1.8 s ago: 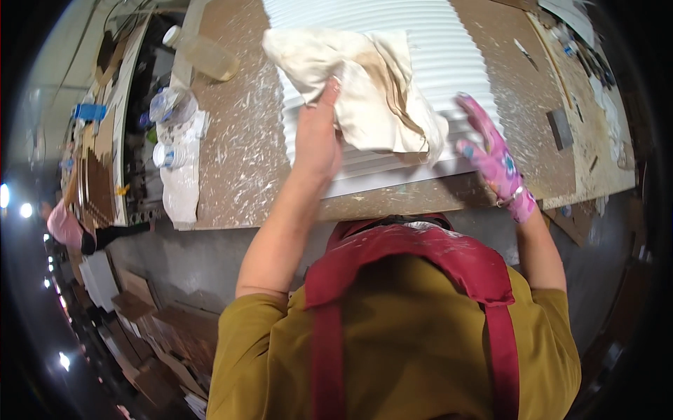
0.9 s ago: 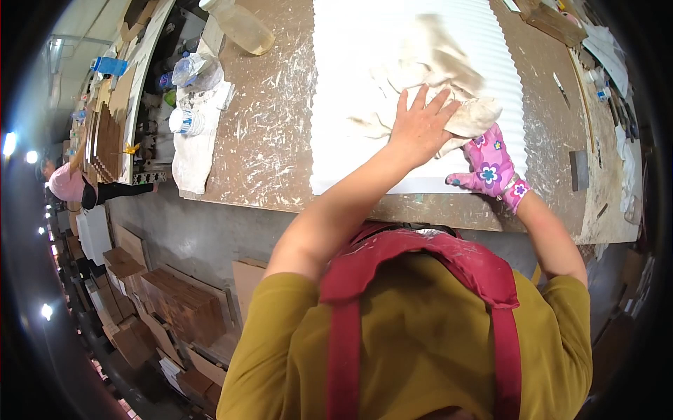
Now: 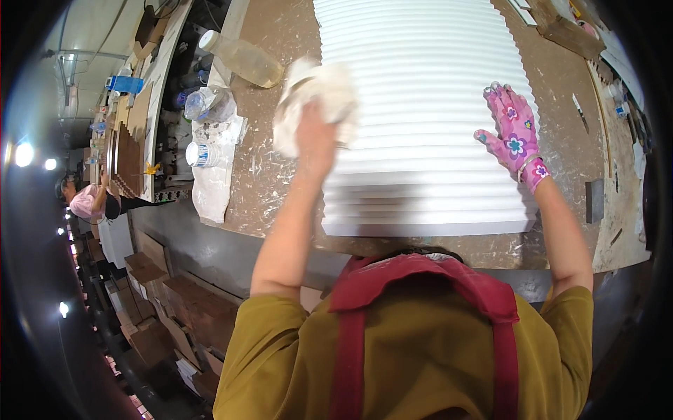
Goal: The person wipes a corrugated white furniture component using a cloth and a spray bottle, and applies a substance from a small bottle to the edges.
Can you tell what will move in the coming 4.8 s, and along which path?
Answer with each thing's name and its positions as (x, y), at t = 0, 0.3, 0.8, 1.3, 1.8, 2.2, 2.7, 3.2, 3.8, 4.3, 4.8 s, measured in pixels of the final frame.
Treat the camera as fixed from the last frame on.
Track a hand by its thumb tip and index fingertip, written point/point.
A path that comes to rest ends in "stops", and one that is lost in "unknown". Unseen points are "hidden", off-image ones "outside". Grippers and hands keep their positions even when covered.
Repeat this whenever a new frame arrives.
stained cream cloth: (316, 103) (283, 115) (342, 76) (473, 109) (463, 108) (478, 129) (501, 149) (584, 107) (578, 171) (402, 77) (475, 89)
clear plastic bottle with white cap: (245, 60) (245, 60) (245, 60) (245, 60) (318, 57) (398, 77) (449, 97) (554, 62) (552, 41) (559, 48) (559, 48)
left hand: (341, 112)/(328, 99) (279, 126)/(272, 116) (286, 102)/(325, 76) (249, 85)/(225, 86) (314, 79)/(290, 48) (371, 86)/(401, 50) (404, 97)/(457, 71) (535, 84)/(542, 42) (559, 59)/(530, 12) (349, 80)/(344, 58) (347, 80)/(340, 61)
right hand: (481, 131)/(493, 93) (480, 130)/(489, 91) (446, 81)/(439, 60) (500, 119)/(475, 106) (488, 111)/(458, 101) (502, 132)/(478, 110) (537, 149)/(504, 128) (612, 122)/(588, 90) (598, 190)/(586, 173) (397, 96)/(388, 84) (489, 98)/(485, 87)

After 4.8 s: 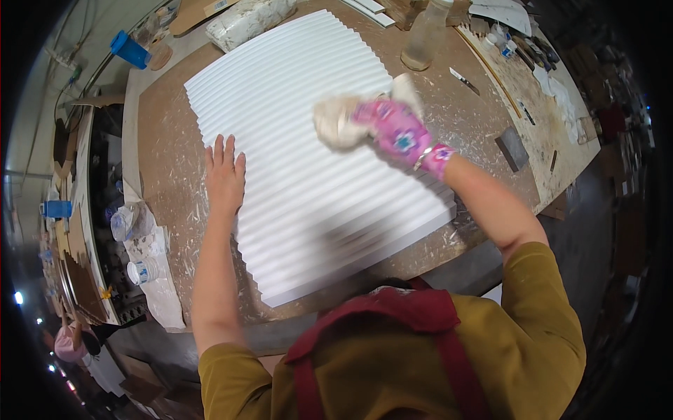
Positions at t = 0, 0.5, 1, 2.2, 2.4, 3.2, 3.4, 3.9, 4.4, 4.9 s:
stained cream cloth: (357, 115) (360, 94) (189, 183) (181, 196) (245, 150) (211, 126) (176, 135) (172, 132) (204, 91) (212, 82)
clear plastic bottle with white cap: (425, 36) (425, 36) (427, 38) (460, 32) stops
left hand: (240, 156)/(231, 139) (296, 105)/(309, 97) (150, 198)/(162, 178) (180, 192)/(172, 189) (276, 158)/(256, 138) (245, 130)/(234, 111) (205, 112)/(195, 106) (195, 114)/(189, 111) (242, 74)/(231, 64) (247, 74)/(239, 59)
right hand: (373, 119)/(367, 109) (389, 74)/(363, 80) (431, 25)/(438, 5) (368, 101)/(370, 75) (367, 100)/(368, 77) (378, 106)/(375, 79) (358, 77)/(351, 51) (339, 61)/(337, 42) (345, 63)/(342, 43) (338, 66)/(340, 45)

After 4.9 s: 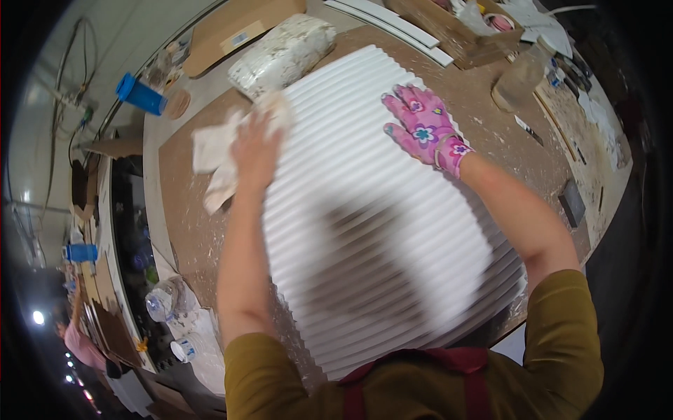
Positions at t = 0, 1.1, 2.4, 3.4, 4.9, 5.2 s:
stained cream cloth: (237, 145) (414, 38) (566, 196) (541, 208) stops
small white bottle: hidden hidden (555, 71) hidden (515, 266) (523, 283)
left hand: (278, 134)/(265, 114) (251, 129)/(235, 118) (296, 133)/(275, 105) (413, 261)/(410, 223) (516, 277)/(497, 245) (480, 294)/(460, 273)
right hand: (392, 126)/(390, 96) (387, 55)/(395, 57) (587, 198)/(594, 179) (539, 72)/(544, 51) (540, 115)/(537, 105) (522, 112)/(524, 104)

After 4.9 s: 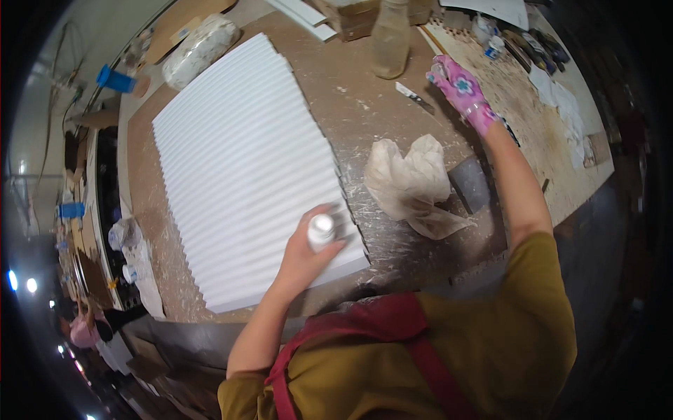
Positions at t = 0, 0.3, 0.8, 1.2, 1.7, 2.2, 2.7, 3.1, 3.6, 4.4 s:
small white bottle: (322, 231) (293, 244) (300, 241) (274, 250) (313, 249) (312, 267) (307, 269) (301, 262) (306, 265) (299, 249)
small dark blade tool: (510, 132) (510, 132) (496, 117) (503, 117) (330, 245) (271, 300) (276, 300) (271, 295) (279, 296) (314, 283)
left hand: (340, 245)/(324, 210) (305, 253)/(287, 229) (310, 250)/(292, 224) (298, 254)/(279, 229) (319, 266)/(310, 238) (300, 282)/(298, 265) (298, 277)/(298, 269) (294, 270)/(290, 257) (295, 272)/(294, 259) (294, 257)/(289, 239)
right hand: (426, 81)/(428, 70) (420, 80)/(427, 72) (497, 117)/(501, 119) (505, 114)/(509, 111) (362, 239)/(358, 219) (301, 301)/(291, 291) (301, 298)/(294, 289) (298, 290)/(294, 282) (304, 290)/(297, 281) (332, 271)/(328, 269)

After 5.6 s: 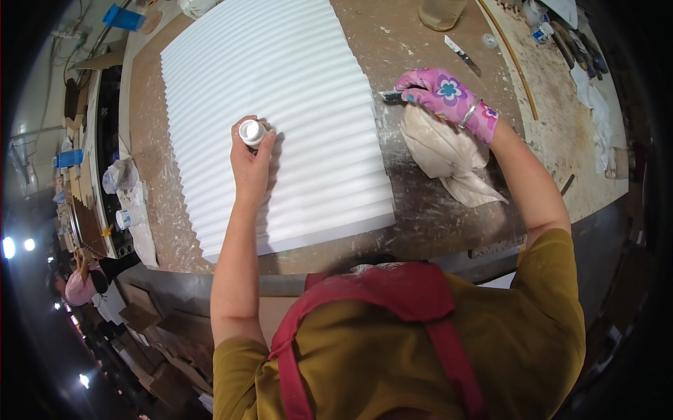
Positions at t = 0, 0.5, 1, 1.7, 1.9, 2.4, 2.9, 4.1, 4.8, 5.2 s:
small white bottle: (251, 132) (253, 132) (253, 132) (255, 134) (255, 133) (256, 133) (256, 133) (258, 131) (260, 127) (244, 83)
small dark blade tool: (392, 97) (385, 95) (387, 93) (375, 69) (376, 68) (378, 64) (373, 68) (379, 67) (401, 61) (395, 128)
left hand: (272, 132)/(258, 120) (272, 132)/(258, 119) (273, 132)/(259, 119) (273, 133)/(258, 121) (274, 133)/(259, 121) (274, 133)/(259, 120) (274, 134)/(261, 121) (276, 131)/(262, 118) (277, 130)/(263, 117) (262, 88)/(251, 78)
right hand: (402, 95)/(401, 89) (397, 93)/(394, 87) (397, 93)/(395, 85) (388, 66)/(384, 60) (387, 64)/(383, 58) (386, 60)/(385, 54) (383, 63)/(384, 58) (390, 63)/(389, 59) (412, 62)/(410, 58) (406, 123)/(407, 117)

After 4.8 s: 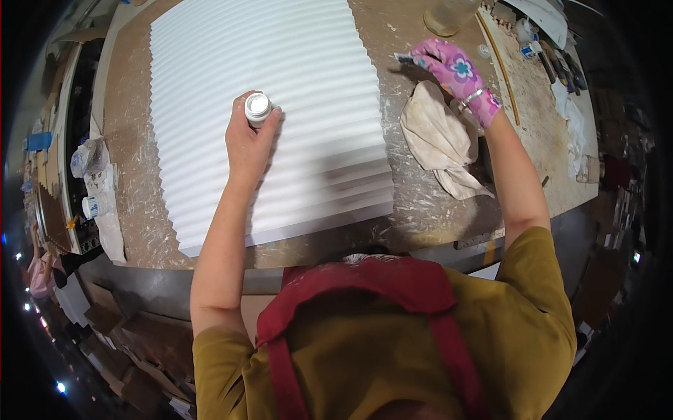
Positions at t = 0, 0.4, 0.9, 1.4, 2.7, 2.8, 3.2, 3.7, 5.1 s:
small white bottle: (258, 107) (245, 59) (249, 63) (238, 19) (242, 29) (242, 29) (246, 31) (242, 33) (242, 36)
small dark blade tool: (405, 59) (394, 121) (393, 119) (388, 64) (377, 8) (374, 5) outside outside outside
left hand: (276, 111)/(260, 97) (265, 66)/(252, 55) (267, 66)/(252, 57) (258, 21)/(245, 17) (259, 29)/(248, 23) (259, 29)/(248, 24) (262, 31)/(249, 24) (260, 33)/(246, 26) (260, 35)/(248, 31)
right hand: (416, 61)/(413, 57) (406, 117)/(406, 111) (403, 114)/(402, 110) (402, 63)/(401, 60) (386, 8)/(385, 7) (384, 4)/(385, 6) outside outside outside

